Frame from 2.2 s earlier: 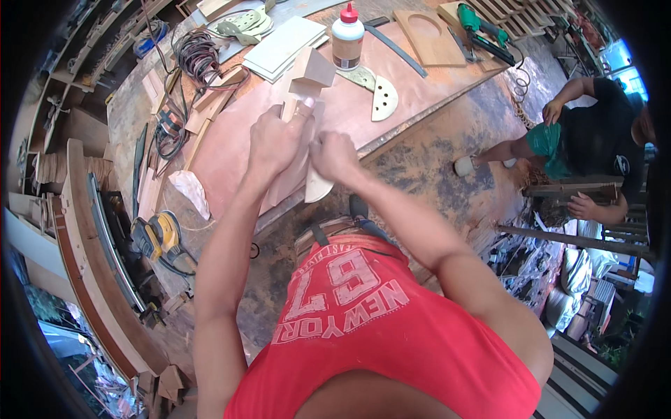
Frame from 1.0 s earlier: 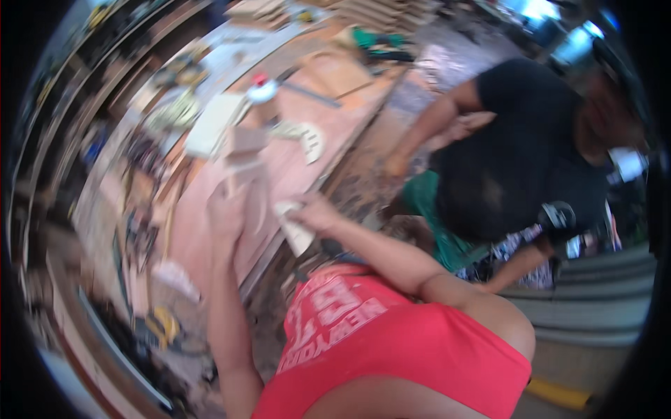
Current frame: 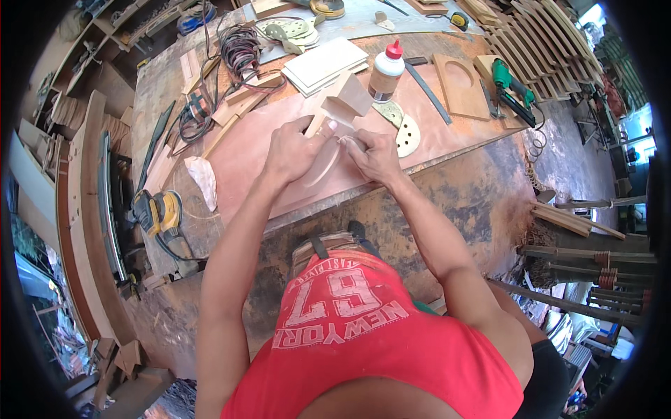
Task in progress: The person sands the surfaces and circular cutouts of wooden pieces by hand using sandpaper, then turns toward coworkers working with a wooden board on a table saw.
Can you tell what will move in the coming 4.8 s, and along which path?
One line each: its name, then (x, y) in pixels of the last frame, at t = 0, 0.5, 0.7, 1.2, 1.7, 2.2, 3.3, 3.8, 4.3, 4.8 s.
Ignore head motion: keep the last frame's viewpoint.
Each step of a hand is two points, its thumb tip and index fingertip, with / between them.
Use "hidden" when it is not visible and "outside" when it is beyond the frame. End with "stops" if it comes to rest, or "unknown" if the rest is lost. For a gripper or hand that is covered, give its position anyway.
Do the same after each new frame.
wooden stand with circular recess and slot: (326, 145) (324, 142) (324, 141) (318, 139) (313, 138) (306, 142) (307, 152) stops
folded sandpaper disc with holes: (348, 144) (350, 174) (348, 180) (338, 170) (325, 186) (309, 203) (320, 145) (331, 152) (332, 208) (332, 204)
left hand: (334, 124)/(322, 129) (330, 122)/(318, 126) (326, 119)/(318, 126) (323, 116)/(316, 123) (312, 118)/(307, 122) (298, 121)/(297, 134) (300, 133)/(295, 145) (296, 138)/(291, 142) (300, 140)/(295, 149) (292, 144)/(287, 148)
right hand: (346, 142)/(353, 143) (339, 149)/(345, 150) (335, 156)/(340, 156) (337, 172)/(330, 158) (325, 197)/(314, 180) (305, 210)/(299, 192) (316, 148)/(321, 146) (323, 151)/(328, 152) (313, 185)/(314, 191) (316, 181)/(316, 186)

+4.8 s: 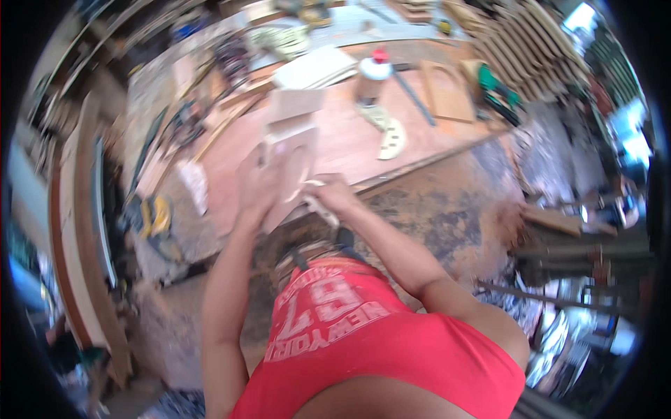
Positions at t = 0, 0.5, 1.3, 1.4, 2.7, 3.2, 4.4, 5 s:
folded sandpaper disc with holes: (320, 206) (323, 209) (328, 214) (329, 212) hidden (299, 210) hidden hidden
left hand: (280, 146)/(275, 150) (272, 136)/(276, 138) (301, 148)/(291, 154) (301, 148)/(290, 153) (309, 147)/(289, 141) (277, 149)/(273, 152) (291, 135)/(288, 144) (293, 133)/(288, 141)
right hand: (304, 184)/(304, 188) (293, 156)/(301, 153) (309, 186)/(305, 192) (311, 182)/(305, 186) (312, 197)/(305, 193) (312, 215)/(298, 203) (316, 193)/(306, 187) (316, 196)/(305, 190)

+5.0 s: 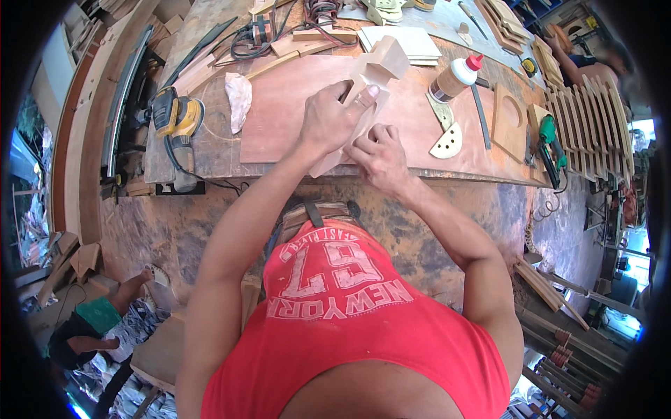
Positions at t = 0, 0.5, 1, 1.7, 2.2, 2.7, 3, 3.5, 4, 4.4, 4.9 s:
folded sandpaper disc with holes: hidden hidden hidden hidden hidden hidden (351, 161) hidden hidden hidden (377, 127)
right hand: (361, 161)/(353, 151) (360, 162)/(352, 150) (359, 159)/(353, 148) (358, 162)/(350, 151) (357, 158)/(350, 148) (354, 158)/(348, 149) (347, 157)/(345, 150) (354, 156)/(350, 148) (361, 161)/(357, 150) (382, 134)/(380, 126) (379, 117)/(382, 122)

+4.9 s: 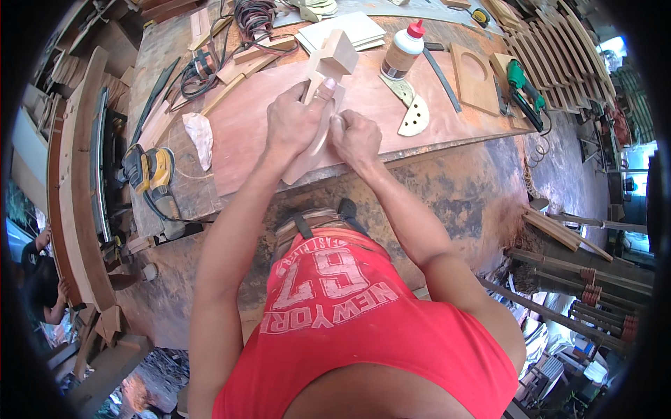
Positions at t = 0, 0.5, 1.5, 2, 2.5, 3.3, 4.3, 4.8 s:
wooden stand with circular recess and slot: (325, 107) (329, 111) (277, 99) (316, 111) (280, 133) (290, 141) stops
folded sandpaper disc with holes: (337, 125) (341, 168) (411, 204) (415, 196) (360, 188) hidden hidden hidden
left hand: (333, 81)/(321, 95) (338, 86)/(323, 96) (247, 148)/(247, 114) (275, 135)/(281, 111) (220, 141)/(258, 109) (256, 127)/(279, 130) (259, 130)/(270, 142) (255, 129)/(272, 143)
right hand: (335, 114)/(341, 118) (328, 139)/(332, 140) (413, 174)/(411, 184) (424, 174)/(422, 173) (347, 176)/(347, 162) (282, 153)/(284, 148) (284, 155)/(281, 158) (284, 146)/(283, 148)

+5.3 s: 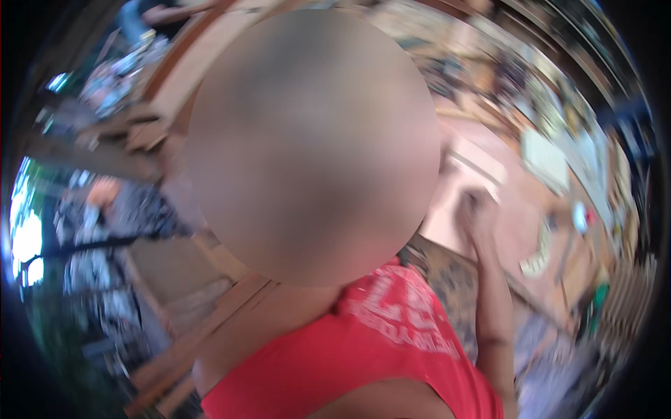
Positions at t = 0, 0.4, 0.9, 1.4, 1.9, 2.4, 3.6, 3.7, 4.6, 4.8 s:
right hand: (468, 194)/(466, 192) (477, 195)/(482, 199) (463, 207)/(473, 192) (478, 214)/(480, 191) (483, 219)/(485, 196) (482, 214)/(480, 197) (462, 221)/(457, 200) (462, 227)/(456, 206) (465, 221)/(461, 200) (464, 219)/(461, 199)

